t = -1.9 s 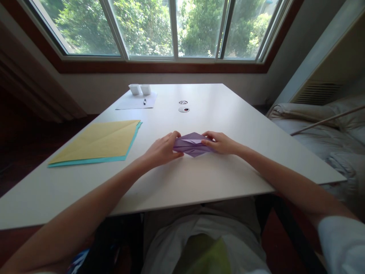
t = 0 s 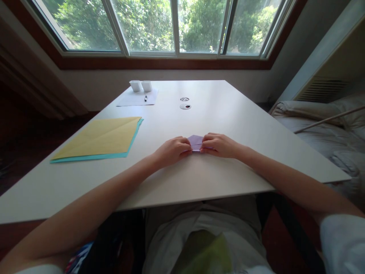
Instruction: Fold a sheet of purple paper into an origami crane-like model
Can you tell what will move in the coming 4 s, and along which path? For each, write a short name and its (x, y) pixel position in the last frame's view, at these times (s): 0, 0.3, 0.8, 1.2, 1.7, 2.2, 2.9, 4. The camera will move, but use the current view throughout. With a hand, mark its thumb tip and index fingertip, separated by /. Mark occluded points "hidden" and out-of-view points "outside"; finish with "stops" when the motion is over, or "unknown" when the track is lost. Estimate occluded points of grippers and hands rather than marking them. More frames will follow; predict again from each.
left hand: (191, 152)/(192, 154) (191, 152)/(192, 153) (189, 148)/(185, 151) (191, 151)/(190, 152) (190, 148)/(187, 151) (191, 148)/(186, 148) (190, 148)/(186, 149) (180, 152)/(176, 151)
right hand: (202, 151)/(203, 152) (203, 155)/(201, 152) (201, 145)/(202, 147) (201, 148)/(202, 150) (201, 146)/(204, 149) (200, 147)/(204, 146) (199, 149)/(203, 143) (211, 148)/(210, 146)

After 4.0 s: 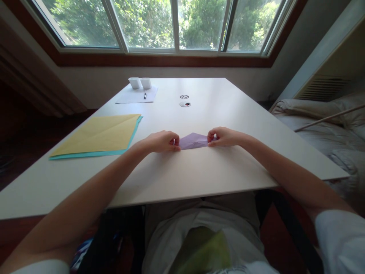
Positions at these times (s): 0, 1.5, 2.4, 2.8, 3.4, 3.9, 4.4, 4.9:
left hand: (179, 149)/(176, 148) (189, 142)/(191, 142) (187, 144)/(187, 148) (186, 147)/(191, 145) (184, 148)/(188, 146) (186, 148)/(195, 147) (191, 153)/(195, 151) (189, 151)/(193, 152)
right hand: (210, 145)/(209, 144) (202, 141)/(199, 140) (206, 145)/(200, 146) (207, 145)/(197, 144) (214, 142)/(209, 146) (207, 152)/(201, 153) (206, 151)/(201, 151) (208, 151)/(205, 151)

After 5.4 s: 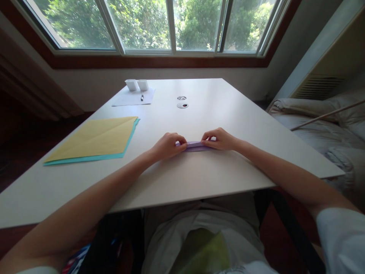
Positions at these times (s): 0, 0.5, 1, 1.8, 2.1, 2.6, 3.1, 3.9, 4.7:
left hand: (185, 145)/(187, 147) (189, 141)/(190, 143) (192, 141)/(189, 139) (190, 151)/(194, 149) (189, 153)/(194, 152) (190, 152)/(193, 154) (191, 151)/(193, 153) (188, 143)/(192, 145) (189, 145)/(192, 145)

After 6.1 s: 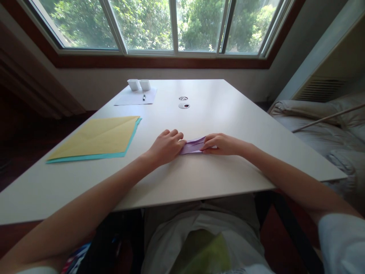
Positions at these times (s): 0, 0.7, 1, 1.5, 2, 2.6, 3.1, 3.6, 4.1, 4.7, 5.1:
left hand: (182, 145)/(185, 144) (192, 150)/(191, 152) (192, 147)/(188, 152) (192, 147)/(187, 150) (190, 148)/(183, 148) (186, 149)/(192, 146) (190, 153)/(191, 152) (189, 140)/(191, 138) (188, 142)/(192, 142) (197, 156)/(196, 145) (197, 157)/(194, 142)
right hand: (205, 152)/(201, 154) (201, 147)/(201, 149) (200, 146)/(202, 148) (200, 146)/(202, 147) (198, 148)/(203, 146) (203, 148)/(197, 145) (203, 148)/(199, 148) (199, 140)/(197, 142) (198, 137)/(195, 138) (199, 136)/(196, 136) (200, 149)/(192, 139)

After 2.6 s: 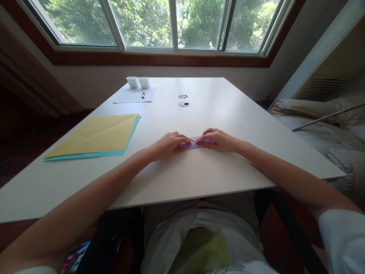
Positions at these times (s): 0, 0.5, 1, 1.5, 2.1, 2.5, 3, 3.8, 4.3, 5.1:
left hand: (186, 147)/(191, 145) (189, 151)/(190, 150) (189, 138)/(191, 136) (188, 140)/(192, 140) (196, 154)/(196, 143) (196, 156)/(194, 141) (193, 159)/(190, 141) (183, 139)/(186, 139) (183, 135)/(185, 132) (184, 149)/(192, 146)
right hand: (202, 146)/(197, 144) (202, 146)/(199, 146) (199, 138)/(197, 140) (198, 136)/(194, 136) (199, 134)/(196, 135) (200, 147)/(192, 138) (207, 151)/(203, 138) (205, 138)/(204, 139) (207, 134)/(204, 130) (206, 141)/(197, 143)

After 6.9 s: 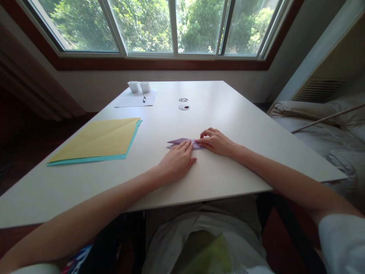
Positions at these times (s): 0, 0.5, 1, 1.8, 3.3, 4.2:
folded purple paper: (194, 145) (192, 144) (192, 143) (191, 143) (196, 152) (198, 152)
left hand: (194, 156)/(194, 144) (195, 159)/(193, 144) (195, 162)/(190, 144) (181, 151)/(178, 146) (191, 147)/(188, 136) (192, 145)/(193, 135)
right hand: (200, 145)/(195, 143) (196, 157)/(193, 142) (202, 161)/(207, 140) (209, 147)/(204, 144) (199, 148)/(198, 135) (200, 149)/(196, 135)

